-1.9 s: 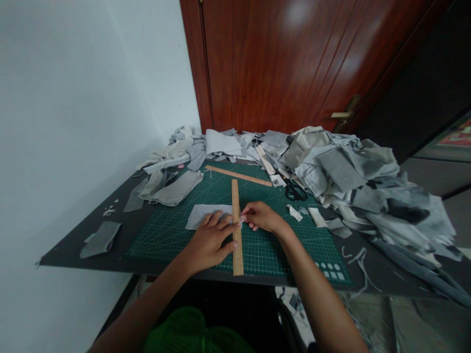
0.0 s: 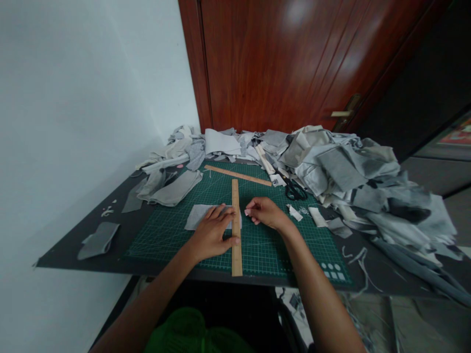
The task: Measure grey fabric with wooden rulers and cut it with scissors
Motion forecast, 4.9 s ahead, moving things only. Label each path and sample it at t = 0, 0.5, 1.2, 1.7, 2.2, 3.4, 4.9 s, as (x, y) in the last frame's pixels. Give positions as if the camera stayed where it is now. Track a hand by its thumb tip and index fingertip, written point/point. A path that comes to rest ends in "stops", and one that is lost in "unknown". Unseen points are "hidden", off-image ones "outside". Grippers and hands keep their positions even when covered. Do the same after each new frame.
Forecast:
pink tailor's chalk: (247, 212) (244, 224) (243, 221) (242, 222) (242, 222) (242, 227) hidden
right hand: (245, 213)/(246, 213) (242, 227)/(242, 225) (243, 221)/(242, 225) (242, 222)/(242, 225) (243, 224)/(242, 226) (242, 228)/(242, 229) (240, 198)/(244, 200)

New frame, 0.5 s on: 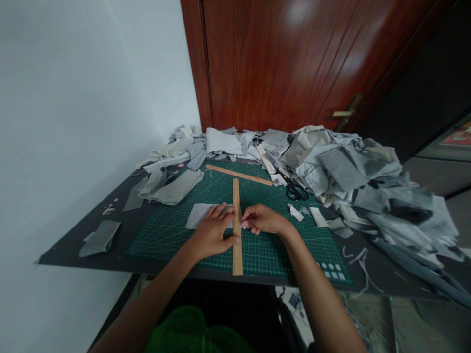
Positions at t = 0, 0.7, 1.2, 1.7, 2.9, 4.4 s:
right hand: (243, 226)/(243, 225) (243, 221)/(243, 224) (242, 221)/(242, 225) (243, 223)/(242, 225) (243, 228)/(242, 228) (241, 198)/(244, 200)

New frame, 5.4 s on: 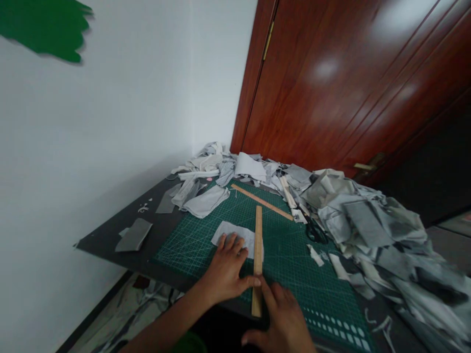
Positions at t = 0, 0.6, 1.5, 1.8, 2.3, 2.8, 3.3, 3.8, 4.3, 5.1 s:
wooden ruler: (258, 255) (286, 247) (247, 245) (251, 240) (254, 249) (256, 253) stops
grey fabric rectangle: (238, 239) (250, 274) (243, 271) (240, 259) (242, 242) stops
left hand: (258, 283)/(251, 255) (257, 286)/(254, 279) (238, 265)/(241, 276) (232, 247)/(240, 240) (232, 241)/(246, 245) (254, 243)/(258, 240) (257, 259)/(262, 239) (257, 257)/(263, 238) (258, 261)/(263, 238) (260, 269)/(262, 237)
right hand: (245, 332)/(255, 277) (311, 290)/(303, 295) (280, 282)/(285, 284) (266, 280)/(273, 280) (262, 284)/(268, 292) (256, 276)/(262, 287) (260, 277)/(266, 288) outside/(180, 351) outside (263, 230)/(268, 227)

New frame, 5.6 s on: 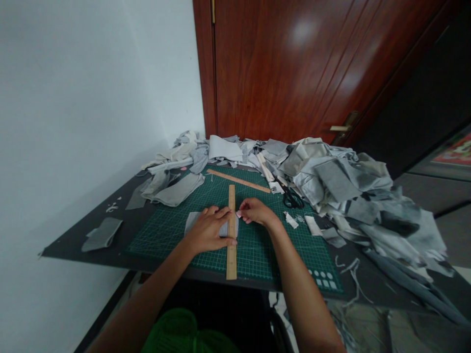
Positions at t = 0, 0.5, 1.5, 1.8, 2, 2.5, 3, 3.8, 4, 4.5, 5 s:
pink tailor's chalk: (239, 214) (239, 212) (238, 210) (238, 211) (238, 211) (237, 213) (238, 225) (237, 219) (238, 212) (237, 213) (250, 201)
right hand: (238, 215)/(240, 212) (238, 213)/(238, 213) (239, 212)/(235, 215) (238, 212)/(235, 214) (239, 211)/(236, 214) (238, 211)/(234, 216) (240, 223)/(236, 226) (239, 217)/(236, 220) (241, 211)/(237, 214) (239, 212)/(235, 216) (253, 200)/(248, 200)

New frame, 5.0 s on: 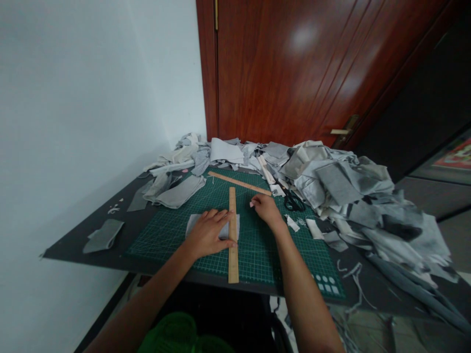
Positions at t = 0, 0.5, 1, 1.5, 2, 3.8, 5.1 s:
wooden ruler: (233, 233) (238, 225) (255, 216) stops
grey fabric rectangle: (213, 227) (212, 219) (217, 215) (216, 216) (217, 215) (214, 232) (214, 234)
black scissors: (290, 196) (290, 196) (282, 188) (282, 192) (279, 189) hidden (237, 289)
left hand: (235, 243)/(235, 215) (223, 229)/(226, 228) (225, 216)/(229, 205) (228, 213)/(233, 203) (230, 225)/(238, 213) (228, 243)/(233, 228) (228, 244)/(238, 227)
right hand: (255, 202)/(249, 202) (231, 215)/(229, 204) (287, 201)/(288, 199) (287, 210)/(283, 202) (283, 192)/(283, 193) unknown

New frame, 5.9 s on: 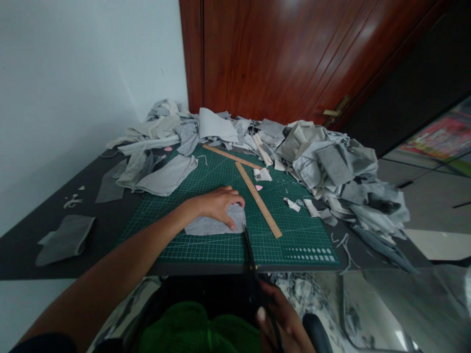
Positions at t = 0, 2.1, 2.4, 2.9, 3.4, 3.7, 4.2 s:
black scissors: (255, 275) (250, 263) (250, 263) (251, 263) (249, 252) stops
right hand: (260, 308)/(253, 287) (253, 288)/(253, 276) (252, 289)/(254, 275) (255, 287)/(251, 281) (251, 272)/(250, 266) stops

